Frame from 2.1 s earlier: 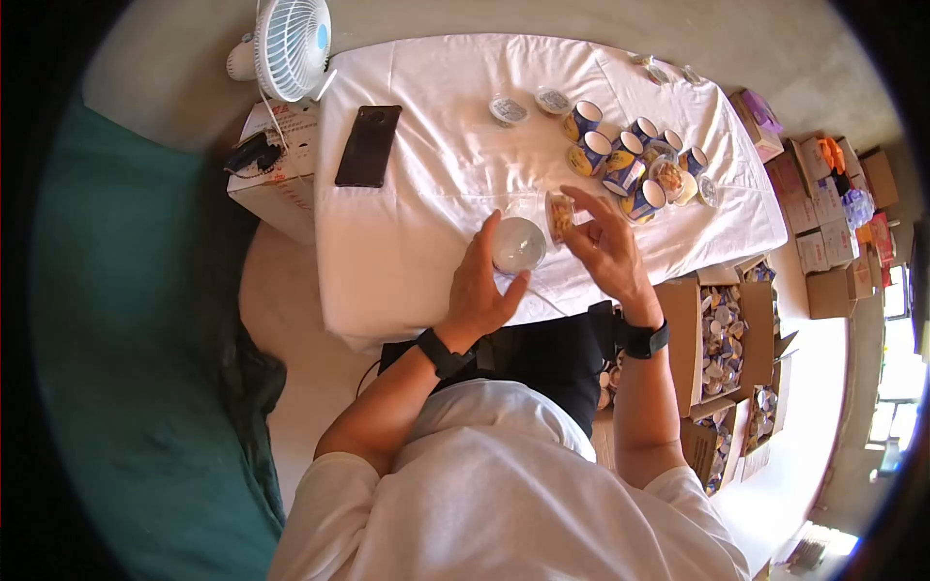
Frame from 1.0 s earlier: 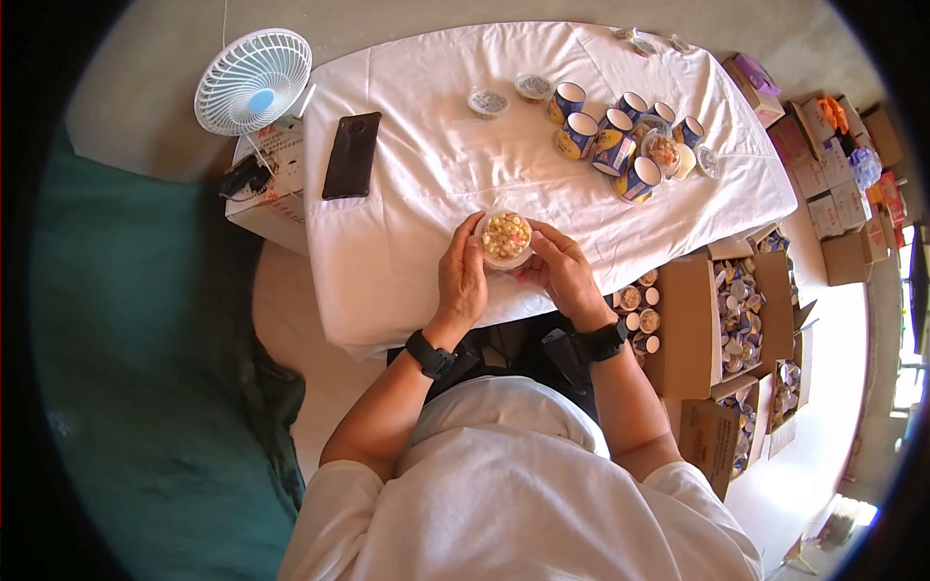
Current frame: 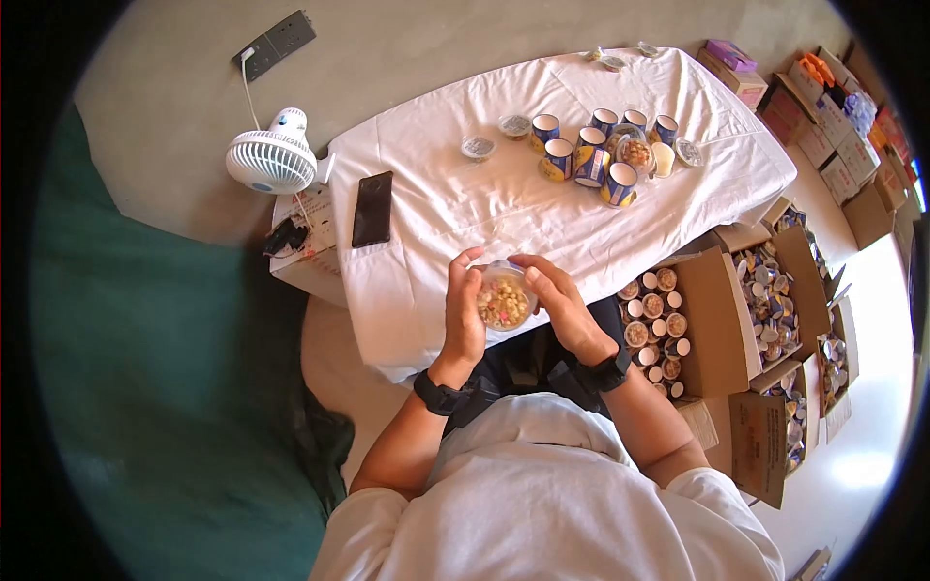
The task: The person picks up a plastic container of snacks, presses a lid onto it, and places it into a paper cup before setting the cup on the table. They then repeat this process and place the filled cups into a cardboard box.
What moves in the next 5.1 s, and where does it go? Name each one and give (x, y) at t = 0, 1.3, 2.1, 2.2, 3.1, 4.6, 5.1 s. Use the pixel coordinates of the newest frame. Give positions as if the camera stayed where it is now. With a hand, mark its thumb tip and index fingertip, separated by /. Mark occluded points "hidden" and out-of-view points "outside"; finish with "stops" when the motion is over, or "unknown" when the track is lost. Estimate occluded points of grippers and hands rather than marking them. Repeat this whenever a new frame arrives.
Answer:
clear snack container: (503, 301) (518, 319) (515, 338) (517, 321) (524, 308) (533, 308) (532, 306)
left hand: (468, 270)/(482, 251) (470, 300)/(488, 284) (489, 300)/(499, 282) (478, 297)/(491, 280) (489, 282)/(498, 267) (509, 275)/(510, 263) (503, 278)/(509, 268)
right hand: (526, 274)/(513, 266) (535, 284)/(517, 309) (528, 288)/(510, 309) (535, 287)/(517, 310) (545, 273)/(527, 289) stops

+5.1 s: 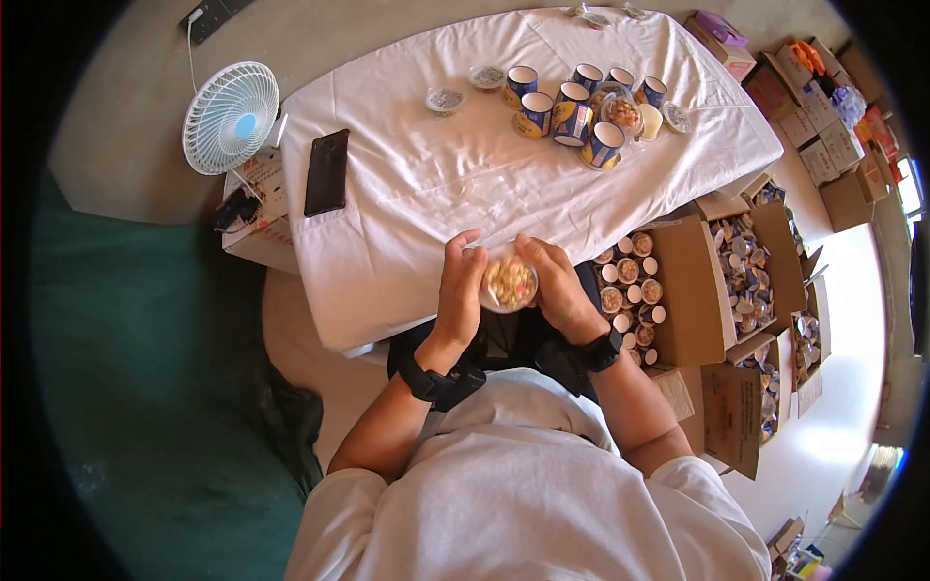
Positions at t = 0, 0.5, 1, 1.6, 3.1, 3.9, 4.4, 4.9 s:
clear snack container: (509, 280) (521, 261) (566, 267) (632, 294) (727, 331) (698, 326) (663, 308) (657, 288)
blue and yellow paper cup: hidden (498, 269) (511, 279) (544, 289) (631, 322) (649, 335) hidden hidden
left hand: (476, 249)/(481, 236) (469, 240)/(493, 254) (496, 251)/(509, 252) (539, 268)/(541, 267) (630, 341)/(634, 302) (572, 270)/(575, 258) (543, 252)/(543, 243) (547, 256)/(550, 244)
right hand: (523, 236)/(500, 255) (500, 291)/(519, 232) (532, 273)/(536, 250) (560, 320)/(584, 259) (650, 357)/(648, 310) (664, 334)/(659, 331) (641, 323)/(637, 324) (638, 323)/(635, 327)

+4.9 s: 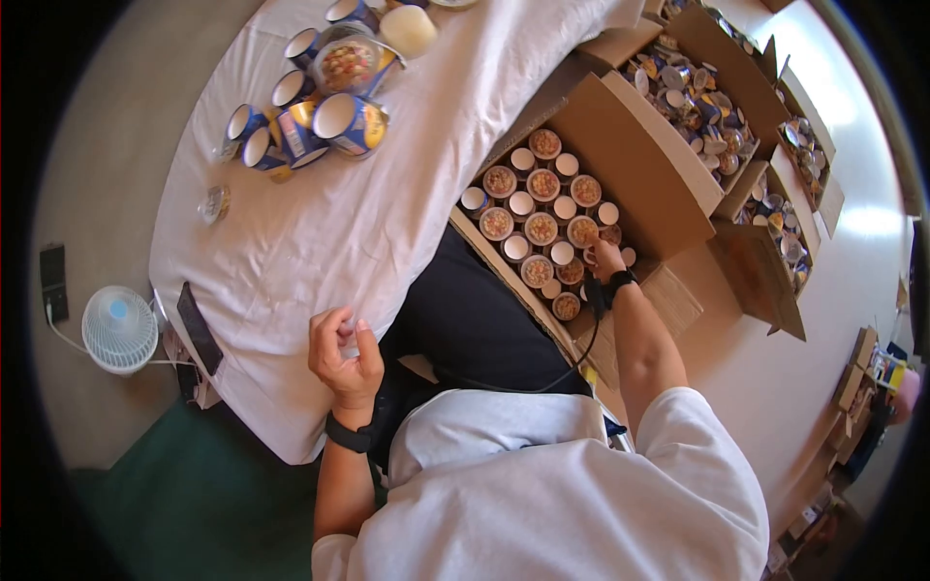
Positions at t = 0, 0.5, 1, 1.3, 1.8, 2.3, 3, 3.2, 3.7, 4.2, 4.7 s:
blue and yellow paper cup: (349, 123) (349, 123) (349, 123) (353, 135) (282, 290) (276, 307) stops
blue and yellow paper cup: (298, 135) (298, 135) (298, 135) (299, 137) (258, 299) (252, 333) stops
blue and yellow paper cup: (266, 151) (266, 151) (266, 151) (266, 151) (216, 257) (216, 266) stops
blue and yellow paper cup: (246, 123) (246, 123) (246, 123) (246, 123) (239, 135) (263, 141) stops
blue and yellow paper cup: (292, 90) (292, 90) (292, 90) (303, 90) (224, 191) (231, 197) stops
blue and yellow paper cup: (305, 48) (305, 48) (305, 48) (305, 48) (305, 48) (305, 48) (305, 48) (260, 105) (300, 119) stops
blue and yellow paper cup: (349, 13) (349, 13) (349, 13) (349, 13) (349, 13) (349, 13) (324, 81) (291, 146) (272, 221) stops
blue and yellow paper cup: outside outside outside outside outside outside (323, 87) (309, 112) (276, 154) stops
clear snack container: (347, 62) (347, 62) (347, 62) (354, 69) (260, 205) (267, 197) stops
foil-sealed snack container: (214, 203) (214, 203) (214, 203) (214, 203) (200, 211) (163, 252) stops
foil-sealed snack container: (224, 147) (224, 147) (224, 147) (224, 147) (202, 150) (210, 147) (210, 147) (210, 147) (210, 147) (194, 174) (178, 217)
left hand: (359, 322)/(351, 308) (344, 338)/(332, 325) (321, 365)/(307, 352) (323, 359)/(307, 348) (332, 360)/(311, 343) (329, 356)/(310, 336) stops
right hand: (589, 235)/(591, 237) (552, 178)/(551, 160) (316, 41)/outside (326, 84)/(322, 54) (237, 250)/(220, 223) (302, 174)/(299, 138) (309, 58)/(308, 58) (273, 123)/(269, 120) (320, 16)/outside (200, 185)/(207, 169) (180, 154)/(195, 148)

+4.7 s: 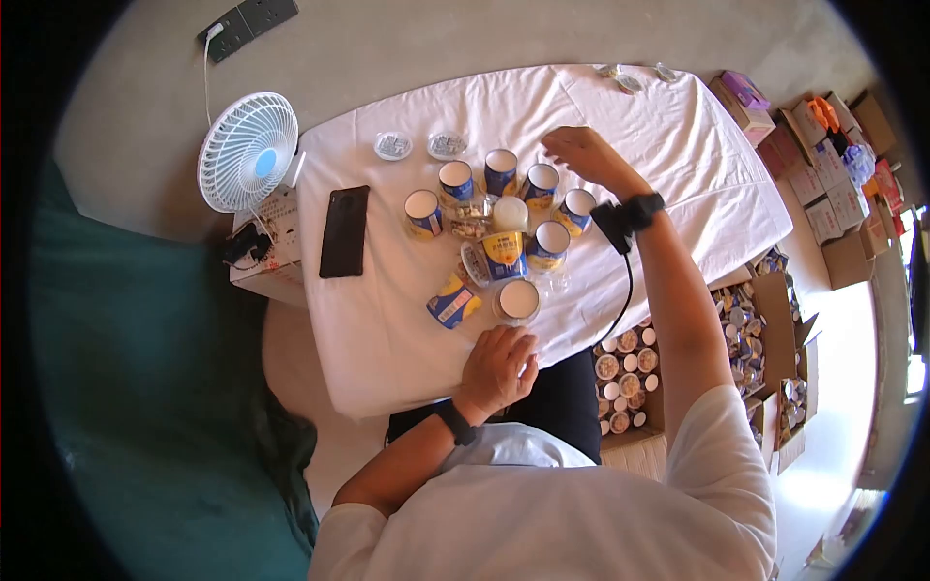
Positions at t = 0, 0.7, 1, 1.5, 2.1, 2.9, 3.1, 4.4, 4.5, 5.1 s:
blue and yellow paper cup: (517, 301) (535, 292) (515, 345) (496, 347) (494, 328) stops
foil-sealed snack container: (623, 226) (623, 226) (623, 226) (623, 226) (623, 226) (623, 226) (623, 226) (500, 308) (492, 313) (487, 319)
left hand: (533, 357)/(534, 340) (516, 357)/(512, 343) (531, 370)/(500, 322) (478, 349)/(469, 349) (476, 329)/(467, 336) (493, 345)/(477, 316) (495, 345)/(478, 315) (466, 339)/(456, 306) (460, 334)/(459, 304) (457, 330)/(463, 308)
right hand: (548, 141)/(542, 144) (539, 294)/(549, 268) (545, 315)/(516, 323) (520, 311)/(518, 303) (533, 315)/(525, 317) (528, 287)/(529, 284) (545, 232)/(543, 227) (523, 311)/(510, 304) (517, 312)/(507, 306) (512, 320)/(500, 311)

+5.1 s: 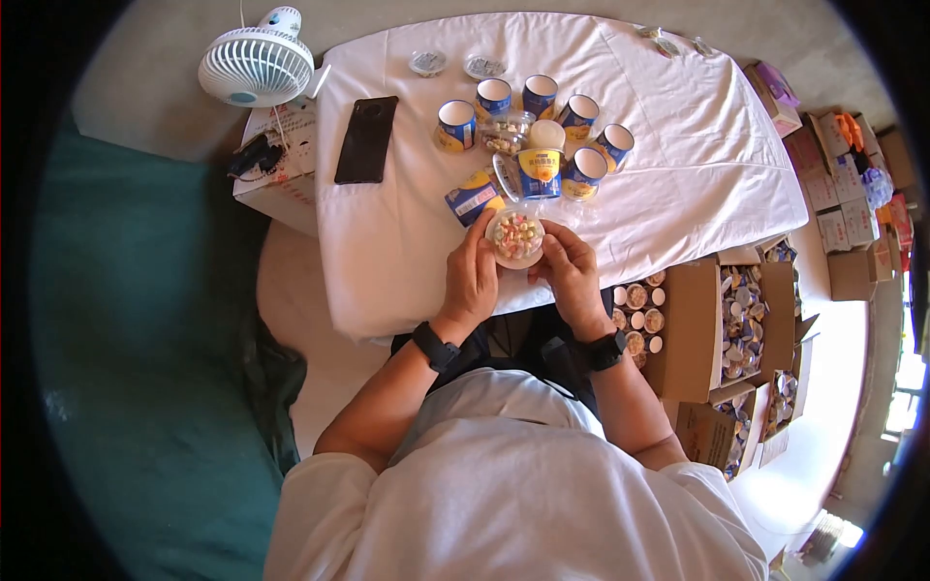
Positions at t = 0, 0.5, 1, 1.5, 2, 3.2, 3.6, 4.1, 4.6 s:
foil-sealed snack container: (516, 235) (523, 247) (537, 293) (539, 297) (547, 289) (551, 302) (552, 302) (555, 299) (563, 287)
left hand: (485, 241)/(492, 220) (489, 231)/(508, 217) (515, 253)/(513, 232) (527, 249)/(518, 230) (526, 249)/(528, 236) (539, 256)/(541, 246) (547, 254)/(546, 245) (540, 257)/(540, 241) (533, 257)/(538, 244)
right hand: (545, 237)/(531, 228) (551, 256)/(541, 231) (566, 254)/(544, 270) (559, 254)/(540, 259) (573, 248)/(549, 263) (573, 257)/(551, 276) (571, 256)/(545, 267) (576, 255)/(550, 266) (591, 252)/(557, 267)

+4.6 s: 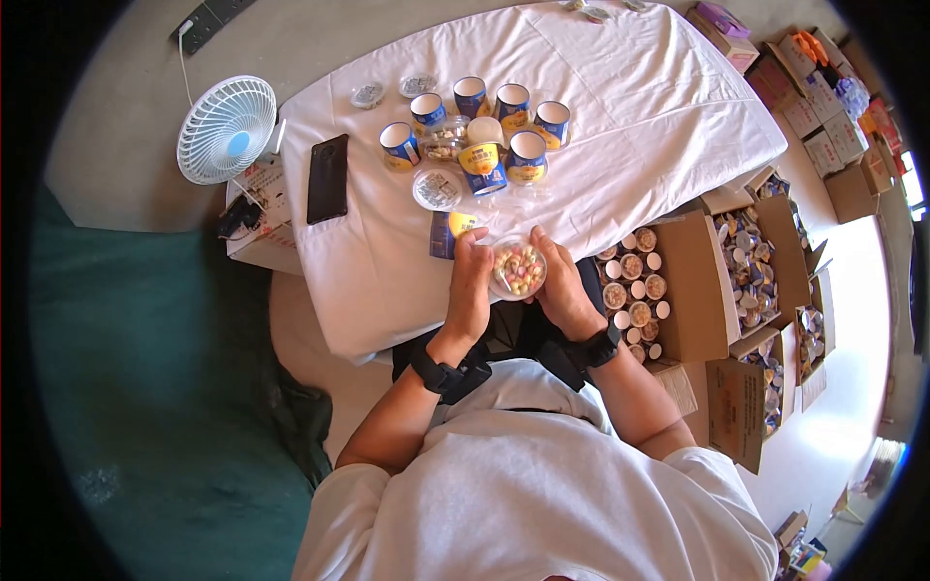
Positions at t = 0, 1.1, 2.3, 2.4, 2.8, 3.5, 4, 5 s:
blue and yellow paper cup: hidden (522, 259) (536, 263) (533, 269) (546, 268) (560, 262) (666, 277) hidden
blue and yellow paper cup: (452, 234) (452, 234) (452, 234) (452, 234) (452, 234) (482, 236) (474, 237) (458, 234)
foil-sealed snack container: (517, 269) (501, 282) (499, 265) (496, 266) (503, 257) (550, 266) (683, 284) (651, 340)
left hand: (482, 247)/(489, 235) (491, 246)/(503, 243) (493, 245)/(517, 244) (491, 243)/(515, 242) (513, 255)/(515, 240) (524, 282)/(519, 240) (502, 247)/(484, 210) (501, 245)/(477, 210)
right hand: (538, 229)/(512, 252) (507, 295)/(518, 232) (525, 280)/(537, 241) (521, 286)/(535, 238) (531, 288)/(540, 239) (555, 273)/(554, 245) (696, 285)/(679, 271) (656, 341)/(656, 337)

